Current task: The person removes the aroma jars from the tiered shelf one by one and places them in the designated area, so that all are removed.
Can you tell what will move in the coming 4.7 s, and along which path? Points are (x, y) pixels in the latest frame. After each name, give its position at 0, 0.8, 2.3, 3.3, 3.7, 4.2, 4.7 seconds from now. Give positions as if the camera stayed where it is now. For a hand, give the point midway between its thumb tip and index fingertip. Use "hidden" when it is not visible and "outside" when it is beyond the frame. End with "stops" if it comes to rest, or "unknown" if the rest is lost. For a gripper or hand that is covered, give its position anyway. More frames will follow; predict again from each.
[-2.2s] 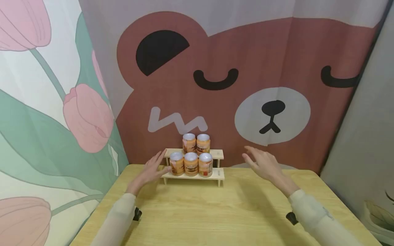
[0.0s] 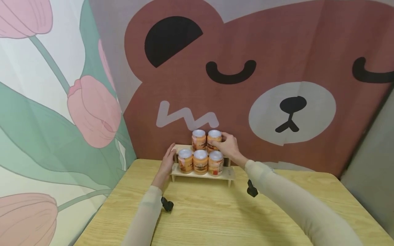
orange aroma jar: (214, 140) (229, 137) (295, 164) (311, 170) stops
right hand: (215, 136) (229, 136) (297, 161) (315, 168) (317, 164) (312, 153) (290, 141)

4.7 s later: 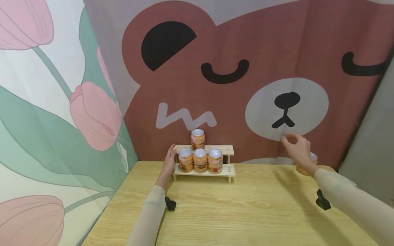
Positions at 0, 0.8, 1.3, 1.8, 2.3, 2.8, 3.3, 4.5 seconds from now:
orange aroma jar: (198, 139) (198, 139) (198, 139) (198, 139) (198, 139) (198, 139) (197, 138) (227, 135)
right hand: (286, 136) (239, 134) (217, 135) (203, 138) (199, 141) (199, 141) (198, 140) (229, 137)

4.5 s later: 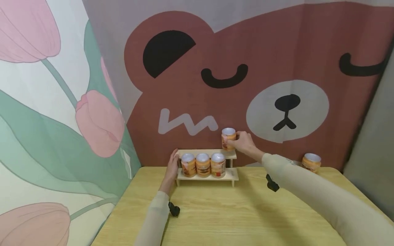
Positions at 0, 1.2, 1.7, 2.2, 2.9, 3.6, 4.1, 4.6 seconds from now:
orange aroma jar: (229, 139) (275, 152) (285, 159) (290, 163) (292, 166) stops
right hand: (231, 140) (278, 152) (288, 160) (294, 164) (295, 167) (299, 158) (282, 152) (247, 164)

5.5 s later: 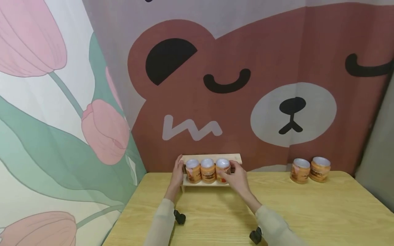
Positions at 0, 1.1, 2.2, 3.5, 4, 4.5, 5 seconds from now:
orange aroma jar: (223, 170) (228, 167) (264, 166) (278, 170) stops
right hand: (224, 166) (231, 163) (268, 163) (283, 166) (284, 167) (285, 169) (290, 163)

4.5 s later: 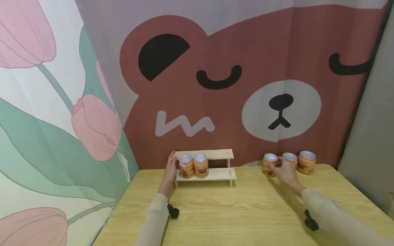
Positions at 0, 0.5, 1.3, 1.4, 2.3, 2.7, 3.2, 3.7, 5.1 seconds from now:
orange aroma jar: (201, 165) (201, 165) (201, 165) (201, 165) (201, 165) (201, 166) (201, 165) (202, 165) (231, 167)
right hand: (274, 163) (279, 157) (249, 160) (243, 161) (206, 166) (203, 166) (202, 166) (202, 166) (235, 170)

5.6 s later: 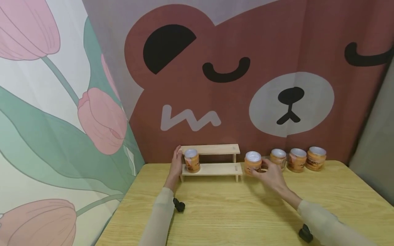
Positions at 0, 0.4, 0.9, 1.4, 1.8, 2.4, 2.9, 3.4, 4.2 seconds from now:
right hand: (256, 166) (261, 165) (260, 166) (262, 163) (263, 152) (241, 147) (209, 151) (194, 158) (192, 160)

